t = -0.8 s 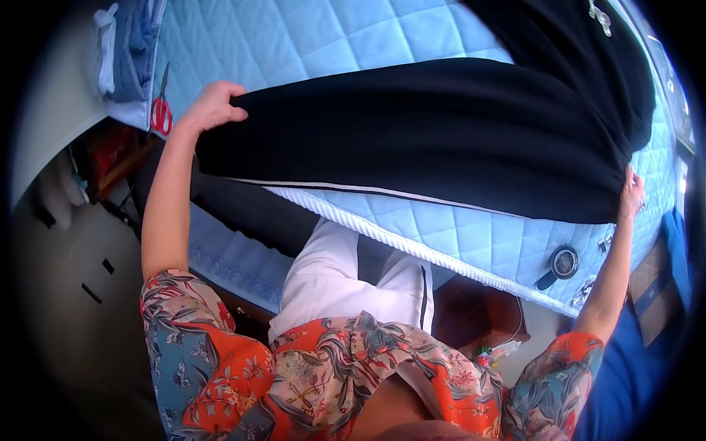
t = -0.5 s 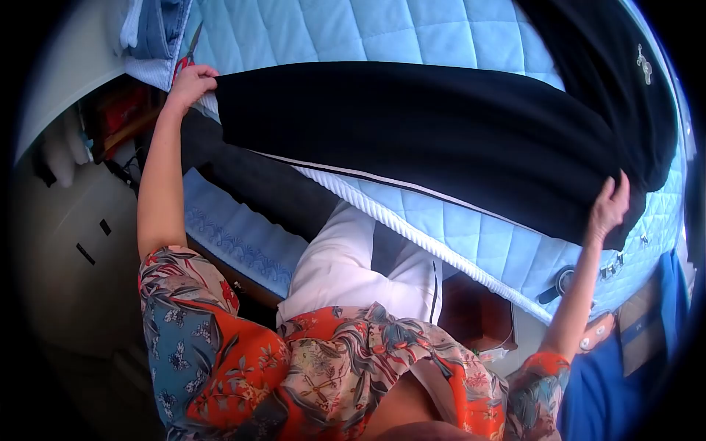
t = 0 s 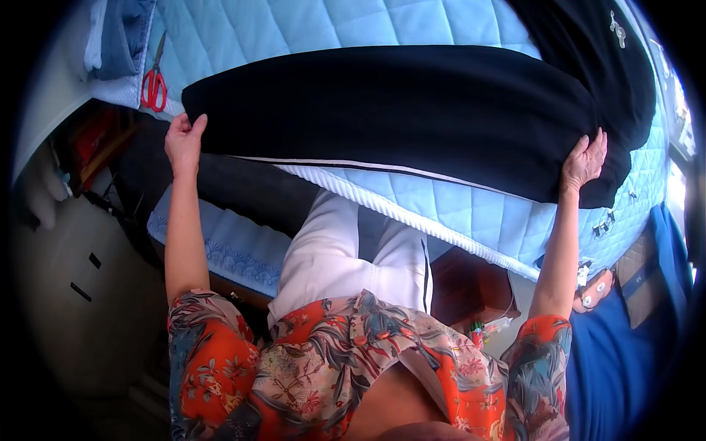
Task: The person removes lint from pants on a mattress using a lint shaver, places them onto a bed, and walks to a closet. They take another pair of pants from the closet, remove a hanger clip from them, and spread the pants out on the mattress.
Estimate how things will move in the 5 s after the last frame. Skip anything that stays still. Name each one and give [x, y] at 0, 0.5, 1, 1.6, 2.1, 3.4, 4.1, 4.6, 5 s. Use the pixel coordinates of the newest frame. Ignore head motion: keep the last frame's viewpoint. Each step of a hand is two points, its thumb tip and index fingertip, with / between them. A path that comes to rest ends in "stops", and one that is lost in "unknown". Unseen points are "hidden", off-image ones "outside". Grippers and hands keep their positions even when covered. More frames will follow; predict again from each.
black pants with white side stripe: [485, 108] [490, 112] [526, 110] [530, 81] [549, 70] [552, 77] [548, 71] [551, 68] [542, 60]
left hand: [204, 114]/[193, 114] [227, 121]/[224, 120] [192, 106]/[193, 102] outside outside outside outside outside outside
right hand: [587, 138]/[602, 131] [587, 215]/[587, 218] [567, 193]/[563, 193] [592, 129]/[602, 126] [582, 121]/[596, 116] [581, 130]/[597, 124] [578, 123]/[593, 119] [576, 122]/[592, 117] [574, 115]/[591, 112]

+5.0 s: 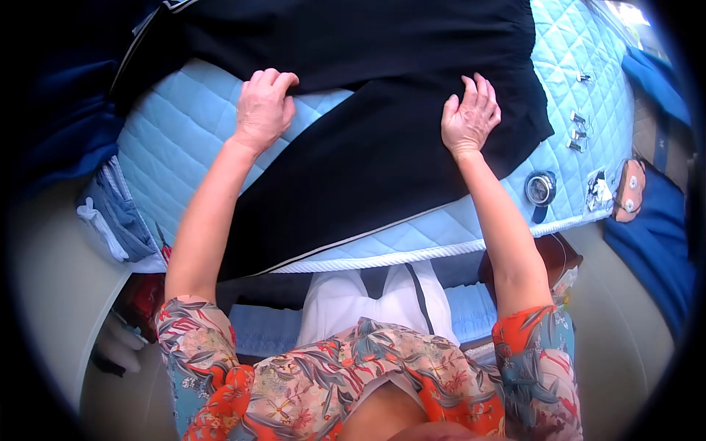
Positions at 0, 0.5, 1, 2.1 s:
black pants with white side stripe: [370, 99] [391, 101] [388, 97] [378, 118]
right hand: [453, 97]/[465, 78] [471, 101]/[473, 89] [511, 113]/[522, 102] [493, 34]/[507, 27]

